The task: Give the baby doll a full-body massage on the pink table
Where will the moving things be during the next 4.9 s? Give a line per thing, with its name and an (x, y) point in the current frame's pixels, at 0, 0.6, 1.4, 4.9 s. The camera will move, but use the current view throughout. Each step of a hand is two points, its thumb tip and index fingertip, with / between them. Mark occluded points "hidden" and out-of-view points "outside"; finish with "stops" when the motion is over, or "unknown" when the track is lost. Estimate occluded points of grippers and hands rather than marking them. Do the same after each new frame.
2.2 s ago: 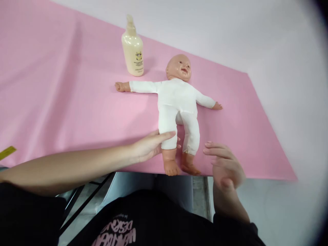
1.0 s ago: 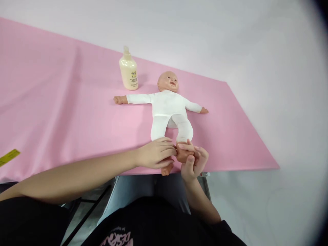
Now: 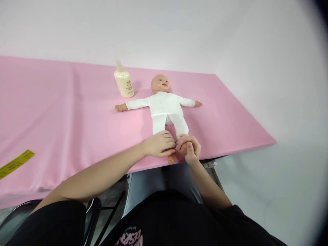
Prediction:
left hand: (176, 152)/(174, 152) (176, 161)/(179, 160) (171, 140)/(175, 140) unknown
right hand: (187, 143)/(181, 145) (178, 141)/(175, 145) (184, 132)/(181, 134) (171, 114)/(166, 115)

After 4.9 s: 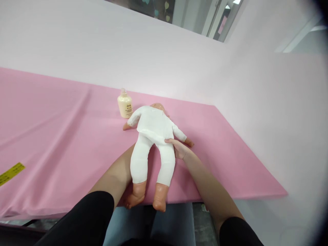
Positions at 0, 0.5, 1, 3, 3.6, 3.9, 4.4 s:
baby doll with white cloth body: (155, 130) (158, 130) (157, 132) (160, 134) stops
right hand: (162, 141)/(159, 141) (164, 141)/(161, 140) (171, 133)/(174, 128) (152, 134)/(150, 125) (165, 141)/(164, 133) (163, 134)/(168, 126) (165, 125)/(168, 119)

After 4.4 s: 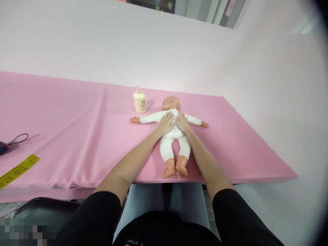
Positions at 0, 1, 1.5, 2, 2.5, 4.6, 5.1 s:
left hand: (173, 122)/(173, 114) (170, 122)/(169, 113) (172, 123)/(170, 114) (155, 118)/(151, 114) (164, 118)/(161, 115) (174, 116)/(170, 119) (169, 130)/(170, 124)
right hand: (176, 118)/(178, 112) (167, 129)/(170, 118) (172, 117)/(176, 111) (184, 118)/(188, 116) (179, 117)/(181, 114) unknown

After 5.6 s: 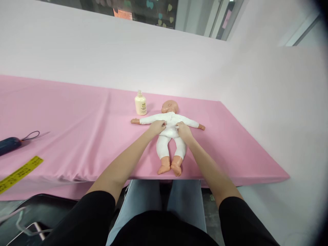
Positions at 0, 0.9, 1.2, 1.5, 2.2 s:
left hand: (164, 126)/(166, 125) (168, 119)/(166, 121) (169, 120)/(168, 118) (170, 132)/(170, 131) (171, 125)/(172, 125)
right hand: (179, 128)/(175, 126) (175, 121)/(174, 120) (173, 121)/(174, 119) (175, 129)/(173, 127) (174, 124)/(172, 124)

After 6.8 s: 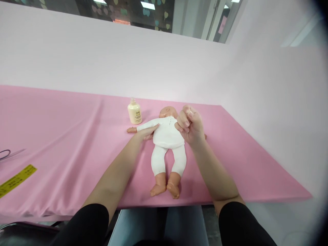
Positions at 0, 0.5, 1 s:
right hand: (184, 108)/(186, 115) (179, 116)/(180, 120) (182, 116)/(184, 119)

